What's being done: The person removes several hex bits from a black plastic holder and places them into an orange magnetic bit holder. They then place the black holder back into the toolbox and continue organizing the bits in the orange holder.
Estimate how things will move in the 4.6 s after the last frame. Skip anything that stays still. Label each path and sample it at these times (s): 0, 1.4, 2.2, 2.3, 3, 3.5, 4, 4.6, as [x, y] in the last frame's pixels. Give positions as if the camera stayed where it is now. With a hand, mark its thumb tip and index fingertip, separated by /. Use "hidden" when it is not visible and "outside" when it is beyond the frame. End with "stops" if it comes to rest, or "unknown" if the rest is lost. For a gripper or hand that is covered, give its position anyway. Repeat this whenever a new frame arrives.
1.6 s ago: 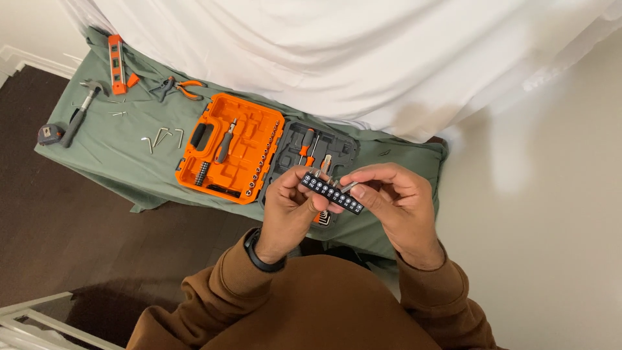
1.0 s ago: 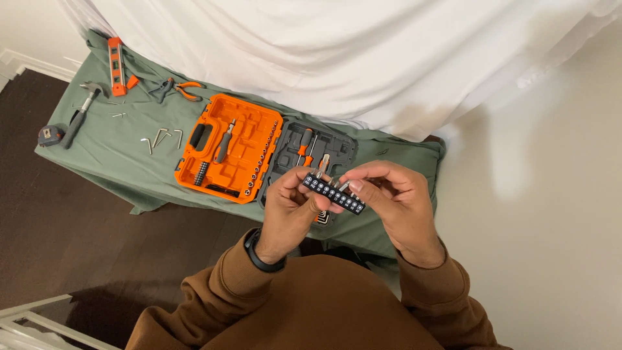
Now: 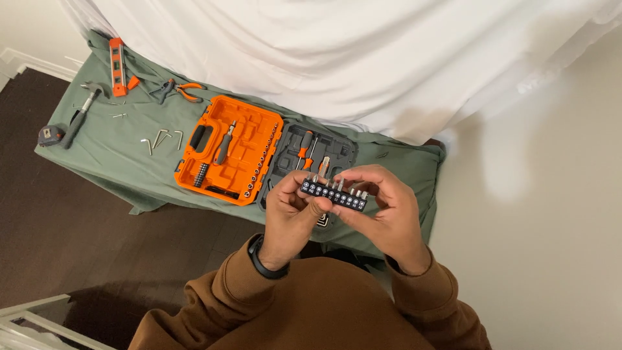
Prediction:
black plastic bit holder: [333, 195] [352, 182] [326, 169] [323, 172] [336, 172] [324, 162] [323, 168] [270, 149]
silver screwdriver bit: [340, 184] [357, 173] hidden hidden hidden hidden hidden hidden
silver screwdriver bit: [383, 154] [383, 154] [383, 154] [383, 154] [368, 145] [356, 138] [356, 122] [296, 119]
left hand: [324, 197]/[321, 184] [348, 181]/[344, 180] [324, 168]/[323, 166] [321, 170]/[320, 169] [335, 170]/[333, 171] [322, 160]/[320, 159] [320, 168]/[316, 164] [265, 148]/[263, 139]
right hand: [331, 210]/[344, 175] [351, 184]/[360, 166] [363, 160]/[362, 160] [374, 157]/[373, 157] [383, 162]/[384, 167] [358, 137]/[356, 134] [358, 120]/[355, 116] [300, 117]/[298, 99]

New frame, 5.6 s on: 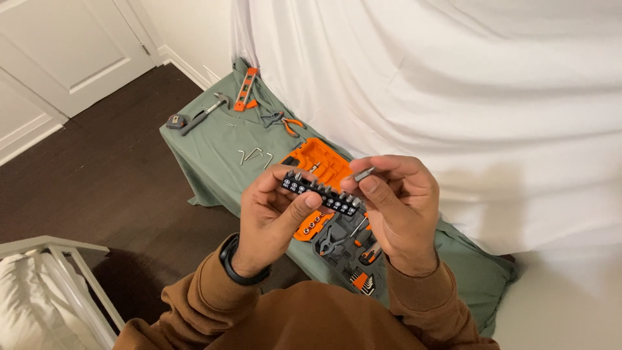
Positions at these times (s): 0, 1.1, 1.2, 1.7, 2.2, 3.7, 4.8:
black plastic bit holder: [320, 195] [268, 174] [269, 176] [273, 181] [282, 180] [285, 194] [308, 218]
silver screwdriver bit: [363, 174] [348, 160] [349, 161] [344, 169] [350, 170] [353, 181] [309, 201]
left hand: [317, 194]/[312, 178] [266, 173]/[264, 160] [265, 175]/[263, 163] [270, 181]/[267, 167] [276, 181]/[274, 169] [280, 197]/[278, 180] [304, 222]/[303, 204]
right hand: [367, 184]/[375, 161] [355, 165]/[357, 149] [354, 166]/[356, 151] [351, 173]/[354, 157] [353, 175]/[360, 161] [357, 186]/[364, 173] [318, 194]/[316, 187]

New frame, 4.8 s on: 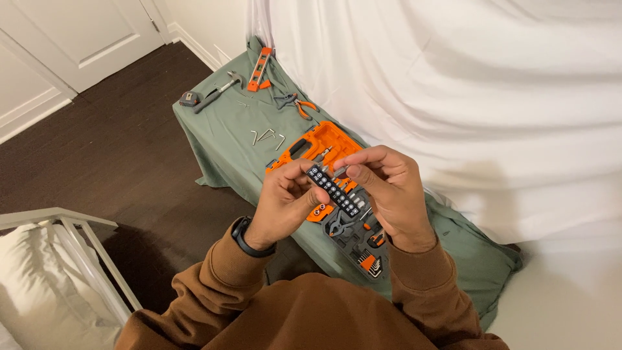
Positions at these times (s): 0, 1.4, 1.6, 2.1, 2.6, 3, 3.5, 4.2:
silver screwdriver bit: [339, 172] [331, 174] [323, 162] [322, 168] [329, 166] hidden hidden hidden
left hand: [331, 194]/[329, 178] [335, 191]/[332, 185] [328, 181]/[327, 175] [326, 178]/[323, 182] [322, 171]/[325, 183] [324, 165]/[327, 171] [322, 172]/[327, 179] [324, 178]/[326, 184]
right hand: [347, 167]/[345, 160] [339, 170]/[333, 165] [324, 209]/[329, 148] [319, 185]/[327, 155] [322, 184]/[331, 154] [322, 182]/[327, 156] [317, 187]/[324, 166] [323, 190]/[326, 174]

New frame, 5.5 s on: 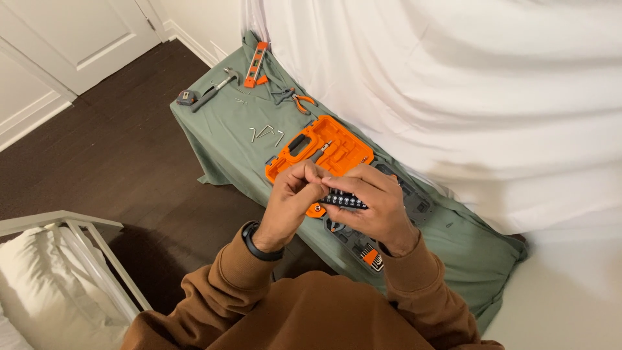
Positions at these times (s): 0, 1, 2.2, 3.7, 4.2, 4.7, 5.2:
black plastic bit holder: [337, 197] [349, 203] [447, 232] [408, 248] [400, 226] [400, 225] [392, 217]
left hand: [327, 184]/[323, 188] [338, 187]/[340, 192] [430, 222]/[437, 223] [408, 249]/[408, 238] [399, 224]/[395, 219] [398, 224]/[394, 219] [387, 216]/[385, 210]
right hand: [325, 194]/[324, 180] [339, 199]/[337, 184] [455, 245]/[473, 228] [416, 257]/[417, 251] [453, 232]/[454, 229] [444, 228]/[445, 225] [448, 222]/[452, 221]

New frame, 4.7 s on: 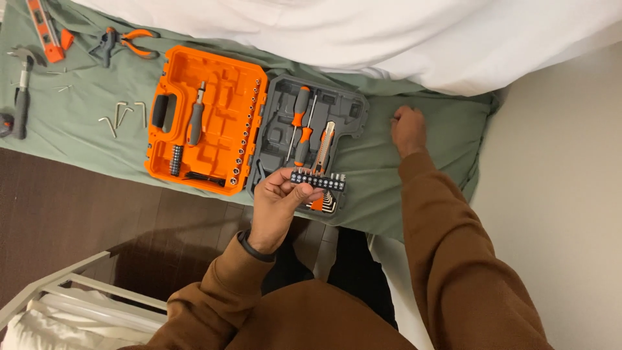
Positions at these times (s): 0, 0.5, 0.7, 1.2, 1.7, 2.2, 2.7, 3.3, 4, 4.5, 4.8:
black plastic bit holder: [318, 181] [299, 183] [277, 185] [156, 236] [45, 304] [37, 326] [61, 329] [91, 339] [105, 320] [63, 330] [68, 335]
silver screwdriver bit: [393, 120] [388, 120] [369, 121] [226, 234] [85, 321] [76, 332] outside outside outside [22, 348] outside
left hand: [312, 185]/[310, 174] [289, 188]/[289, 175] [265, 191]/[267, 176] [125, 257]/[136, 222] outside/[24, 282] outside/[11, 301] outside/[36, 301] outside/[58, 315] [100, 331]/[72, 302] [73, 310]/[64, 271] [83, 318]/[75, 276]
right hand: [397, 118]/[397, 114] [388, 127]/[393, 122] [368, 133]/[368, 105] [219, 261]/[203, 212] outside/[29, 313] outside/[24, 324] outside outside outside outside outside

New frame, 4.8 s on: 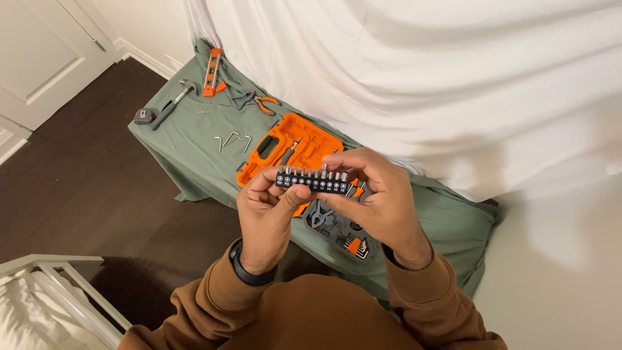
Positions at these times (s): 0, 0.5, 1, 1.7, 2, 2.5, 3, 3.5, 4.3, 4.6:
black plastic bit holder: [313, 183] [314, 186] [325, 198] [331, 218] [324, 219] [278, 205] [278, 218] [297, 219] [260, 181] [251, 180]
left hand: [306, 186]/[298, 171] [307, 189]/[300, 177] [311, 196]/[309, 186] [329, 208]/[334, 209] [315, 207]/[329, 213] [264, 200]/[279, 198] [265, 214]/[275, 212] [284, 219]/[289, 216] [255, 179]/[255, 175] [246, 177]/[247, 174]
right hand: [317, 193]/[325, 156] [320, 196]/[323, 168] [315, 212]/[317, 177] [318, 225]/[310, 200] [307, 226]/[299, 203] [290, 213]/[296, 194] [288, 221]/[293, 212] [308, 217]/[310, 208] [255, 194]/[260, 184] [246, 184]/[251, 183]

